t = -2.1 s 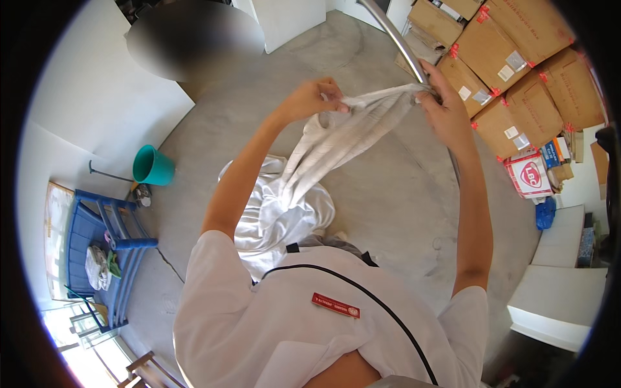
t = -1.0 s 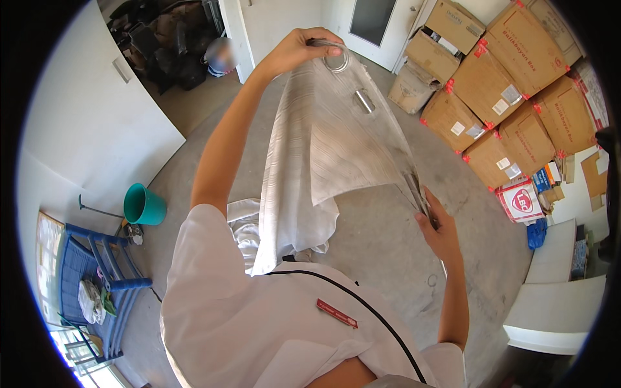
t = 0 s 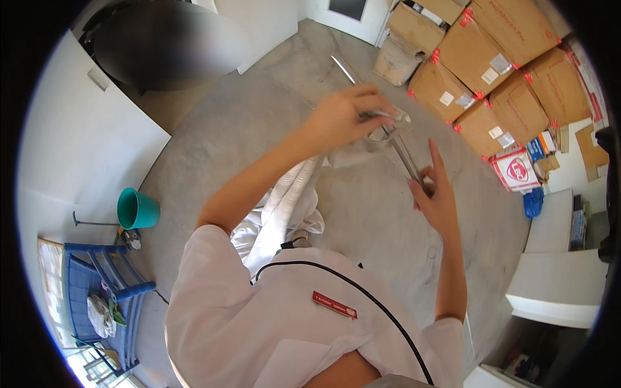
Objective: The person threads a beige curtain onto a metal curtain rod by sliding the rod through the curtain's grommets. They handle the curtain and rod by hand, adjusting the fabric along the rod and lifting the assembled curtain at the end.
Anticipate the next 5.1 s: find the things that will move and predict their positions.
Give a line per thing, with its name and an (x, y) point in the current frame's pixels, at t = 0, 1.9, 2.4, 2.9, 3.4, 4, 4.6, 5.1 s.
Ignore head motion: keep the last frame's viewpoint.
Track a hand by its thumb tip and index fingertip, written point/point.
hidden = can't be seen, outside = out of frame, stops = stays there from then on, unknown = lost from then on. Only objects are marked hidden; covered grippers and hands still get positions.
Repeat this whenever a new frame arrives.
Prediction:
beige grommet curtain: (291, 189) (306, 173) (304, 155) (321, 165) (292, 162) (297, 186) (315, 187) (301, 174)
metal curtain rod: (419, 184) (448, 172) (428, 177) (445, 169) (420, 168) (414, 175) (434, 172) (438, 173)
left hand: (387, 125)/(390, 115) (318, 65)/(322, 66) (363, 51)/(359, 55) (320, 97)/(328, 101) (322, 25)/(312, 29) (379, 83)/(373, 75) (324, 151)/(325, 136) (280, 53)/(283, 57)
right hand: (412, 179)/(430, 141) (445, 179)/(447, 146) (421, 186)/(421, 153) (444, 177)/(443, 146) (415, 176)/(414, 146) (408, 176)/(421, 139) (430, 174)/(444, 137) (432, 176)/(443, 142)

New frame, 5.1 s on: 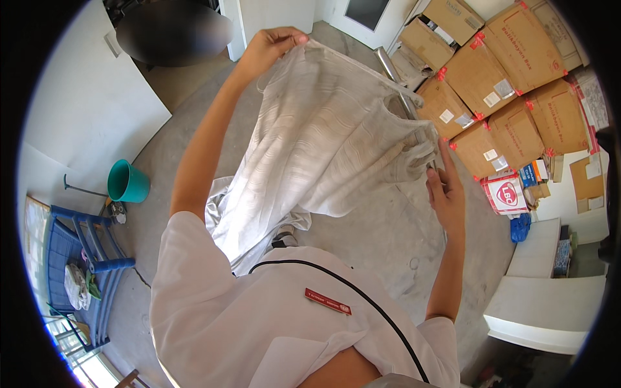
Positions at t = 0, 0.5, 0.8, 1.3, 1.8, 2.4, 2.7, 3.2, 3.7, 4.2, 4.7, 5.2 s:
beige grommet curtain: (306, 155) (315, 153) (325, 163) (316, 150) (324, 156) (335, 167) (334, 162) (323, 160) (333, 153) (334, 152) (339, 161) (346, 172)
metal curtain rod: (435, 169) (430, 173) (429, 176) (434, 169) (432, 180) (444, 192) (449, 190) (432, 184) (448, 183) (451, 181) (445, 181) (441, 182)
left hand: (306, 41)/(307, 46) (365, 49)/(355, 51) (393, 57)/(389, 54) (351, 44)/(351, 44) (389, 55)/(388, 58) (329, 99)/(340, 104) (315, 100)/(316, 98) (386, 58)/(373, 52) (352, 54)/(348, 54) (357, 47)/(351, 48) (420, 64)/(406, 55) (403, 82)/(406, 72)
right hand: (429, 171)/(442, 141) (420, 174)/(430, 145) (419, 174)/(433, 145) (426, 171)/(437, 143) (425, 182)/(430, 156) (442, 192)/(445, 168) (447, 191)/(450, 167) (428, 189)/(430, 165) (444, 183)/(449, 160) (449, 181)/(452, 159) (441, 183)/(443, 160) (439, 182)/(447, 157)

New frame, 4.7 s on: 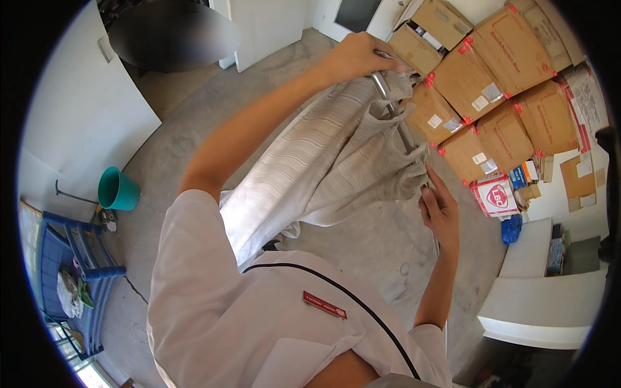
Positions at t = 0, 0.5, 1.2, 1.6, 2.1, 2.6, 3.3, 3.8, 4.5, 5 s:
beige grommet curtain: (320, 170) (326, 181) (313, 167) (310, 166) (316, 174) (330, 175) (313, 158) (327, 169) (328, 172) (317, 169)
metal curtain rod: (428, 186) (425, 188) (440, 190) (438, 190) (432, 190) (428, 202) (433, 197) (420, 189) (430, 196) (431, 195)
left hand: (401, 69)/(388, 61) (382, 89)/(386, 78) (299, 89)/(290, 88) (304, 74)/(303, 73) (384, 80)/(388, 76) (379, 98)/(376, 102) (326, 70)/(318, 74) (397, 100)/(390, 88) (335, 115)/(335, 110) (303, 96)/(305, 100)
right hand: (424, 189)/(426, 166) (422, 188)/(431, 162) (437, 188)/(446, 162) (438, 189)/(445, 162) (430, 192)/(432, 169) (426, 203)/(424, 178) (429, 196)/(429, 173) (419, 190)/(423, 166) (428, 191)/(433, 165) (431, 191)/(438, 164)

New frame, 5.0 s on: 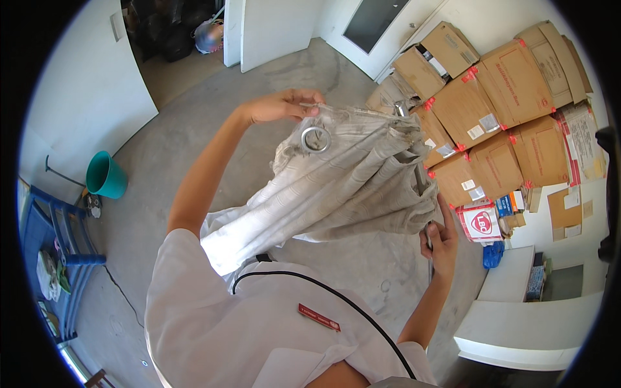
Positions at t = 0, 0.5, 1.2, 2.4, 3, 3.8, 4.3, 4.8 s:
beige grommet curtain: (325, 189) (320, 184) (321, 198) (327, 198) (326, 196) (330, 201) (324, 200) (324, 193)
metal curtain rod: (430, 225) (427, 230) (415, 234) (416, 239) (417, 236) (413, 228) (415, 230) (421, 231)
left hand: (322, 115)/(321, 118) (298, 97)/(300, 97) (391, 124)/(400, 126) (321, 136)/(320, 132) (317, 140)/(315, 135) (397, 137)/(391, 121) (323, 155)/(324, 141) (331, 109)/(343, 107)
right hand: (431, 222)/(439, 196) (429, 227)/(436, 200) (412, 235)/(421, 207) (416, 233)/(425, 208) (420, 231)/(427, 205) (412, 226)/(419, 202) (416, 225)/(421, 200) (420, 225)/(426, 201)

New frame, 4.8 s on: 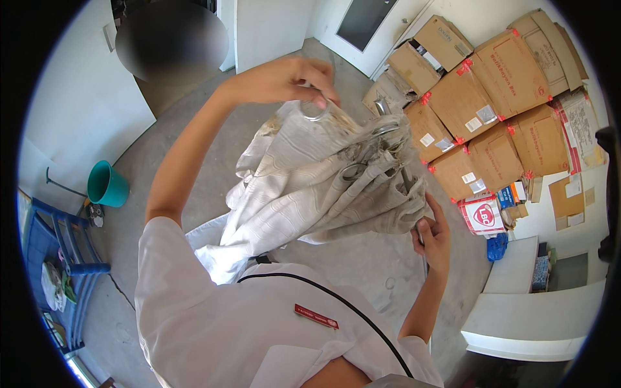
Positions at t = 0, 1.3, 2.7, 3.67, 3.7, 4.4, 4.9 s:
beige grommet curtain: (320, 189) (327, 201) (329, 191) (330, 201) (328, 202) (330, 194) (306, 214)
metal curtain rod: (421, 223) (423, 234) (417, 223) (405, 236) (404, 236) (407, 228) (382, 236)
left hand: (323, 105)/(335, 103) (328, 155)/(335, 152) (300, 117)/(306, 111) (382, 120)/(396, 134) (378, 121)/(393, 133) (347, 107)/(357, 104) (376, 207)/(375, 187)
right hand: (420, 217)/(424, 193) (422, 229)/(425, 201) (416, 219)/(423, 194) (403, 231)/(409, 204) (404, 231)/(408, 204) (403, 228)/(412, 200) (377, 237)/(394, 203)

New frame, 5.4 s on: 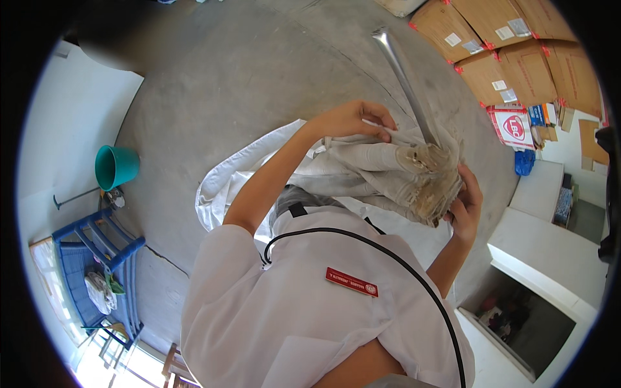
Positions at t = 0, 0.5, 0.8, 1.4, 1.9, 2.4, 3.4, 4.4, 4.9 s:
beige grommet curtain: (349, 173) (342, 154) (345, 148) (347, 133) (368, 164) (356, 144) (368, 150) (347, 144) (361, 165)
metal curtain rod: (446, 194) (450, 186) (448, 181) (438, 165) (448, 166) (457, 172) (458, 184) (458, 178) (454, 171)
left hand: (387, 138)/(393, 123) (365, 106)/(367, 96) (368, 75)/(370, 72) (422, 19)/(407, 12) (404, 107)/(421, 88) (309, 102)/(309, 92) (410, 77)/(412, 66) (384, 5)/(371, 4) (413, 75)/(433, 70)
right hand: (450, 202)/(452, 161) (453, 195)/(455, 155) (451, 190)/(452, 152) (439, 171)/(441, 135) (444, 165)/(464, 127) (455, 171)/(478, 132) (453, 189)/(474, 149) (452, 182)/(470, 141) (449, 174)/(472, 135)

